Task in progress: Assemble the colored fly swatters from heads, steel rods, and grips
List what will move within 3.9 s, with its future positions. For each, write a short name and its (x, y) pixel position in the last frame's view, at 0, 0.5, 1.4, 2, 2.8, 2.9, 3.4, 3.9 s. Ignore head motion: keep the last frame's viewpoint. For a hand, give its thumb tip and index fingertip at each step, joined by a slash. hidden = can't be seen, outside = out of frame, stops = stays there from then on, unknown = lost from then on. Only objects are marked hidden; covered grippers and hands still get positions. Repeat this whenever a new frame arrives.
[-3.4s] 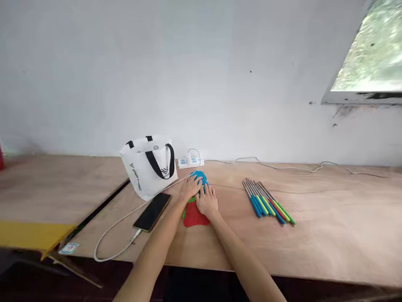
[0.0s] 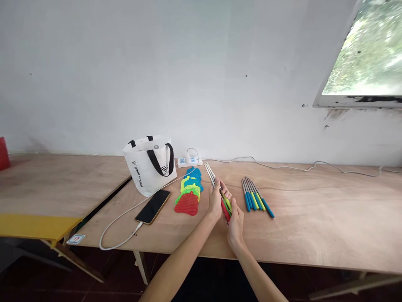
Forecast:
bunch of steel rods: (249, 185) (249, 185) (249, 185) (249, 185) (238, 178) (238, 178) (239, 181) (238, 189)
bunch of blue and yellow grips: (256, 201) (256, 201) (256, 201) (255, 200) (249, 206) (247, 208) (248, 209) (242, 213)
green grip: (228, 209) hidden hidden (307, 194) stops
red grip: (225, 212) (225, 221) (279, 194) (284, 196) stops
left hand: (220, 176)/(223, 186) (220, 174)/(221, 186) (224, 181)/(221, 188) (237, 185)/(234, 178) (243, 170)/(245, 180) (242, 168)/(244, 180) (243, 169)/(244, 180) (251, 192)/(251, 188)
right hand: (233, 199)/(223, 202) (224, 206)/(222, 214) (281, 194)/(280, 197) (259, 197)/(261, 198) (243, 194)/(242, 203) (240, 194)/(240, 201) (242, 199)/(239, 206) (237, 212)/(236, 213)

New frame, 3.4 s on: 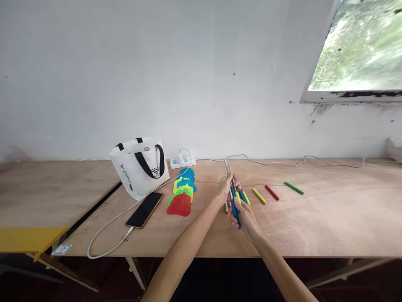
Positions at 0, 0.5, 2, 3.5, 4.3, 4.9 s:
bunch of steel rods: (230, 180) (228, 187) (225, 195) (217, 189) (191, 185) (224, 195)
bunch of blue and yellow grips: (237, 207) (230, 212) (265, 191) (219, 224) (236, 206) (258, 197)
left hand: (233, 168)/(235, 178) (239, 191)/(241, 186) (224, 184)/(221, 178) (226, 177)/(223, 189) (197, 166)/(198, 175) (221, 183)/(216, 179)
right hand: (232, 198)/(231, 205) (228, 211)/(227, 211) (260, 186)/(262, 184) (216, 207)/(213, 218) (232, 194)/(232, 207) (263, 185)/(264, 182)

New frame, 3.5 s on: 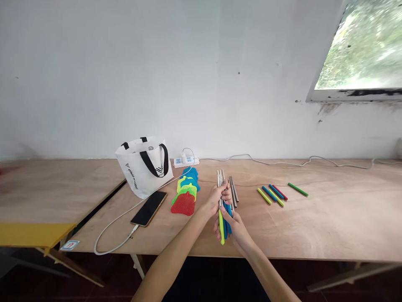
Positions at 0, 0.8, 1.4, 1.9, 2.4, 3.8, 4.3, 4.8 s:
bunch of steel rods: (222, 189) (196, 184) (228, 194) (230, 192) (234, 190) stops
bunch of blue and yellow grips: (225, 223) (242, 206) (263, 197) (266, 197) (264, 197) stops
green grip: (298, 190) (298, 190) (298, 190) (295, 189) (277, 194) (273, 193) (273, 193) hidden
red grip: (280, 192) (280, 192) (280, 192) (280, 192) (274, 193) (271, 193) (271, 193) hidden
left hand: (230, 177)/(227, 188) (202, 165)/(202, 174) (224, 182)/(219, 179) (240, 210)/(232, 188) (251, 207)/(248, 193) (255, 204)/(257, 205) (258, 209)/(262, 211) (251, 196)/(260, 196)
right hand: (220, 207)/(218, 217) (237, 194)/(236, 206) (268, 185)/(268, 182) (292, 190)/(290, 188) (276, 193)/(272, 191) unknown

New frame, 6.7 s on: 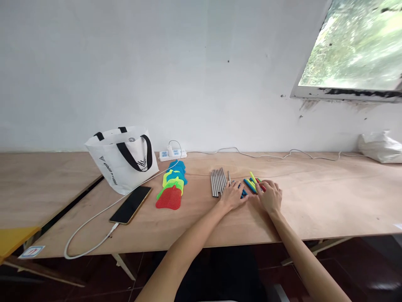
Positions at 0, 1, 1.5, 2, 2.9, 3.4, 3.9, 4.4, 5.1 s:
left hand: (249, 196)/(245, 188) (256, 197)/(255, 189) (254, 196)/(250, 192) (253, 194)/(249, 191) (253, 202)/(249, 201) (259, 203)/(257, 202) (258, 200)/(257, 201) (225, 224)/(222, 229) (198, 213)/(195, 222)
right hand: (256, 186)/(257, 188) (262, 187)/(260, 187) (263, 185)/(263, 188) (254, 187)/(255, 189) (261, 187)/(257, 186) (266, 199)/(263, 199) (264, 195)/(263, 195) (246, 203)/(243, 202) (211, 215)/(207, 218)

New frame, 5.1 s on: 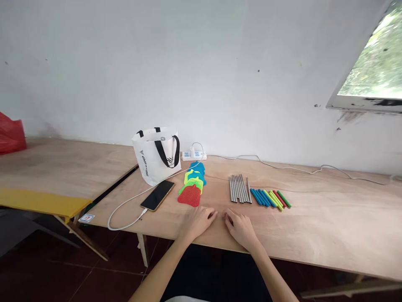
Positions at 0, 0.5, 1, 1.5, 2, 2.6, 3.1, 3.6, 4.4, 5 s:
left hand: (216, 213)/(212, 221) (216, 211)/(211, 220) (216, 212)/(211, 221) (216, 211)/(211, 220) (217, 211)/(213, 219) (250, 206)/(250, 194) (249, 198)/(247, 189) (252, 204)/(252, 195) (245, 199)/(248, 192) (244, 193)/(246, 190)
right hand: (228, 217)/(224, 220) (228, 218)/(223, 220) (237, 215)/(227, 213) (243, 210)/(235, 202) (252, 209)/(248, 203) (251, 209)/(245, 203) (277, 208)/(274, 205) (282, 205)/(282, 207) (246, 209)/(243, 198) (252, 198)/(245, 192)

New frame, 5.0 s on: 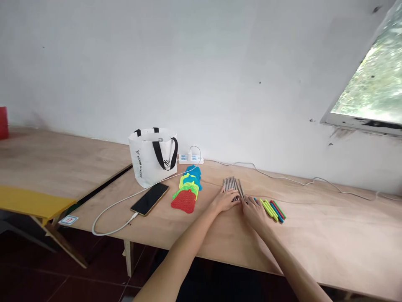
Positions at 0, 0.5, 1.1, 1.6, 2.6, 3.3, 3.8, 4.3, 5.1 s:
bunch of steel rods: (232, 190) (227, 186) (214, 186) stops
pair of steel rods: (241, 192) (241, 208) (237, 212) (234, 208) (210, 228) (209, 226) (209, 226) (210, 224) (207, 220)
bunch of blue and yellow grips: (266, 208) (266, 208) (266, 208) (266, 208) (266, 208) (249, 200) (228, 187) stops
green grip: (280, 210) (280, 210) (280, 210) (280, 210) (280, 210) (260, 201) (239, 188) stops
left hand: (240, 201)/(241, 198) (237, 195)/(237, 193) (220, 196)/(222, 193) (217, 193)/(218, 192) (223, 231)/(224, 229) (218, 227)/(219, 226) (218, 227)/(219, 226) (217, 227)/(219, 225) (209, 222)/(214, 221)
right hand: (247, 207)/(240, 201) (247, 234)/(236, 225) (244, 229)/(237, 223) (240, 223)/(236, 215) (241, 223)/(235, 219) (242, 203)/(245, 194) (221, 189)/(226, 180) (243, 189)/(240, 187) (240, 192)/(236, 190)

